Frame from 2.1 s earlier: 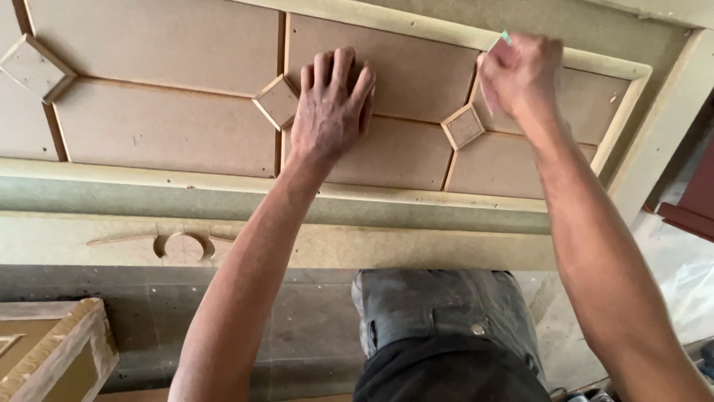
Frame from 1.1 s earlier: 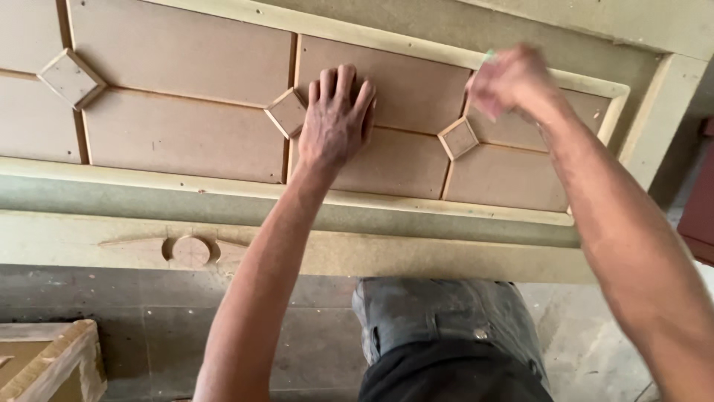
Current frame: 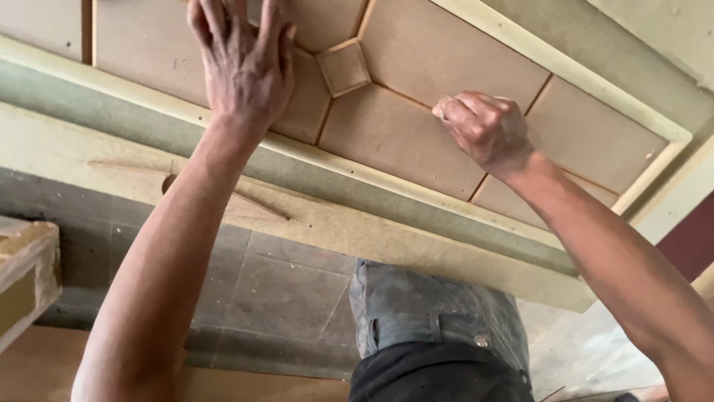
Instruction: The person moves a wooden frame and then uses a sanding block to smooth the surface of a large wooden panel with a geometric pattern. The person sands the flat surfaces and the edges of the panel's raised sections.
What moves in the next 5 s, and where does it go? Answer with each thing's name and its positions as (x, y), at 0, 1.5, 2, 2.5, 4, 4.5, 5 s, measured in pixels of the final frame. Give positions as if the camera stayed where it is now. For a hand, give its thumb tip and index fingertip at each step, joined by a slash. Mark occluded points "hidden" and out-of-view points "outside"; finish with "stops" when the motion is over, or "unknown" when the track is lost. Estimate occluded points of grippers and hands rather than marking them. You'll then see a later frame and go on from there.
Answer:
folded maroon sandpaper with green backing: (443, 113) (428, 114) (433, 113) (434, 118) (472, 126) (471, 140) (463, 127)
right hand: (446, 116)/(450, 116) (429, 111)/(419, 104) (442, 116)/(427, 107) (430, 107)/(421, 101) (486, 130)/(479, 116) (490, 137)/(475, 114) (480, 126)/(473, 110)

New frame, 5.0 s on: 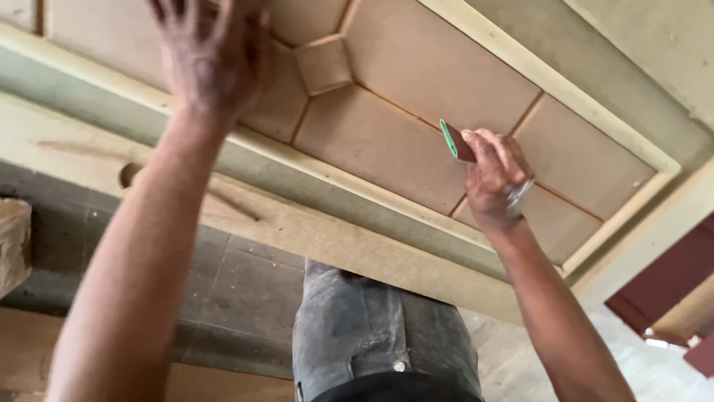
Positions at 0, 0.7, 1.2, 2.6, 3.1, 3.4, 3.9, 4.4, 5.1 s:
folded maroon sandpaper with green backing: (457, 143) (391, 68) (398, 75) (423, 59) (408, 103) (377, 127) (369, 129) (364, 149) (327, 63)
right hand: (478, 143)/(471, 126) (372, 64)/(395, 42) (388, 47)/(414, 55) (413, 46)/(430, 43) (392, 86)/(407, 91) (363, 115)/(370, 121) (357, 127)/(360, 137) (350, 138)/(361, 148) (319, 61)/(330, 61)

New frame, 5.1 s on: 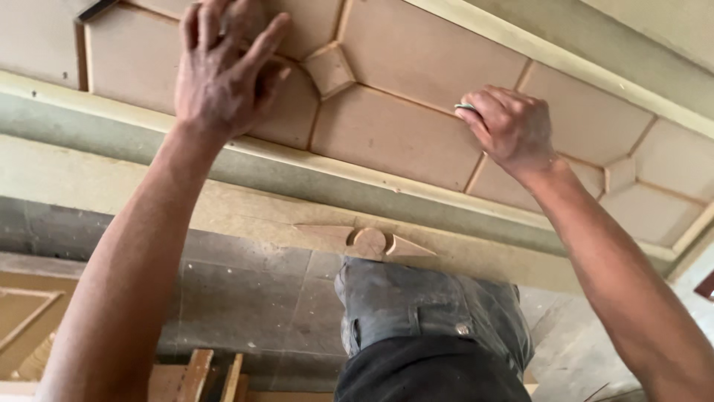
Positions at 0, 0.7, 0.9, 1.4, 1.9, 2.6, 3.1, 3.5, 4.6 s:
folded maroon sandpaper with green backing: (466, 108) (384, 87) (424, 105) (405, 108) (401, 106) (398, 110) (427, 122) (384, 108) (540, 168)
left hand: (284, 69)/(283, 21) (275, 59)/(277, 11) (277, 59)/(276, 13) (273, 56)/(270, 10) (276, 56)/(274, 14) (271, 55)/(278, 14) (258, 43)/(264, 3) (250, 53)/(251, 13) (250, 38)/(252, 5)
right hand: (458, 109)/(469, 106) (391, 82)/(392, 87) (423, 102)/(419, 102) (414, 103)/(408, 96) (414, 112)/(409, 97) (404, 111)/(401, 101) (437, 118)/(433, 109) (396, 102)/(393, 100) (526, 165)/(541, 161)

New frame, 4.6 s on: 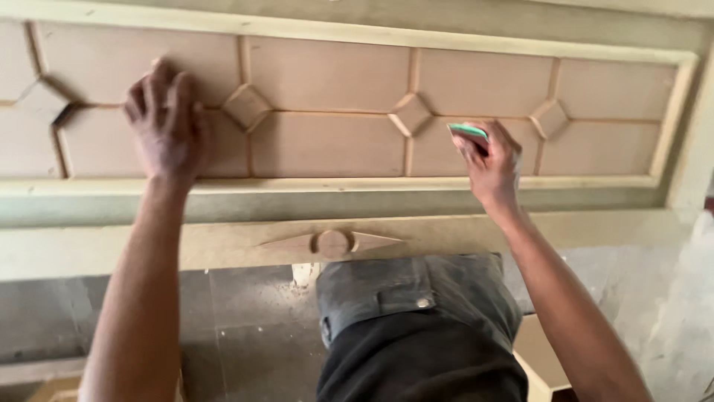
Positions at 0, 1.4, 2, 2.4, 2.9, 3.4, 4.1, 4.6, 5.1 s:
folded maroon sandpaper with green backing: (469, 135) (508, 80) (545, 88) (589, 96) (590, 93) (581, 93) (517, 83) (560, 90) (571, 140)
left hand: (192, 105)/(186, 81) (396, 122)/(385, 96) (393, 125)/(386, 96) (391, 125)/(383, 99) (386, 130)/(378, 100) (386, 131)/(379, 99) unknown
right hand: (456, 136)/(467, 128) (507, 100)/(520, 76) (514, 101)/(533, 77) (561, 109)/(580, 84) (563, 103)/(580, 79) (553, 105)/(569, 82) (515, 101)/(527, 81) (536, 99)/(550, 80) (573, 133)/(575, 117)

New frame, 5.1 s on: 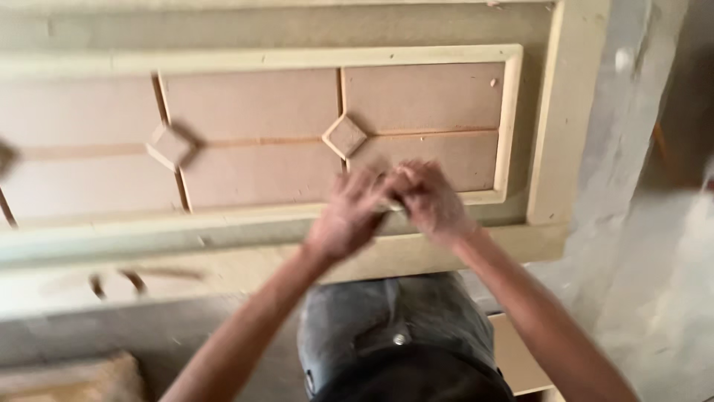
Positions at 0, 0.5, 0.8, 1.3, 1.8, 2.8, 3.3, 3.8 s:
folded maroon sandpaper with green backing: (393, 199) (462, 111) (466, 119) (467, 109) (490, 105) (507, 99) (465, 101) (439, 102)
left hand: (379, 204)/(389, 167) (451, 126)/(462, 90) (466, 132)/(472, 95) (480, 123)/(466, 101) (511, 114)/(498, 93) (516, 106)/(501, 85) (478, 110)/(469, 94) (447, 107)/(446, 93)
right hand: (398, 190)/(394, 176) (579, 146)/(598, 142) (562, 147)/(582, 139) (554, 139)/(578, 133) (554, 138)/(579, 133) (547, 141)/(566, 138) (549, 140)/(563, 136) (555, 136)/(573, 129)

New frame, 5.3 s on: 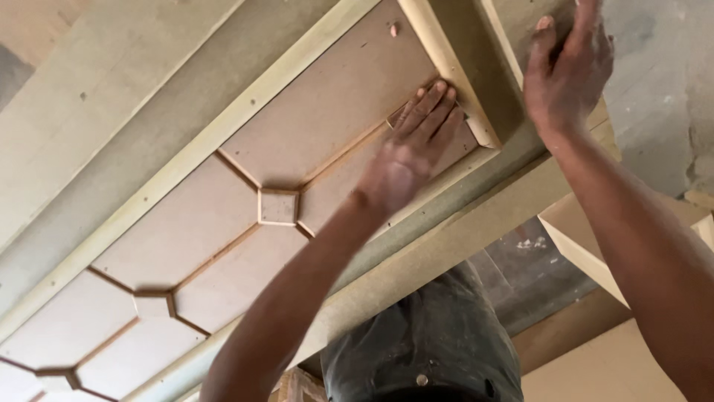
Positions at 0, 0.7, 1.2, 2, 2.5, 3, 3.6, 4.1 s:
folded maroon sandpaper with green backing: (424, 113) (375, 162) (350, 176) (412, 118) (432, 121) (332, 183) (296, 217) (307, 217)
left hand: (430, 143)/(457, 111) (384, 167)/(408, 143) (338, 192)/(369, 174) (389, 151)/(431, 127) (399, 150)/(447, 118) (337, 208)/(349, 191) (240, 250)/(219, 239) (238, 254)/(212, 251)
right hand: (548, 28)/outside (558, 24)/outside (553, 30)/outside (558, 26)/outside (563, 23)/outside (504, 66)/(543, 1) (310, 218)/(288, 220) (313, 213)/(298, 218)

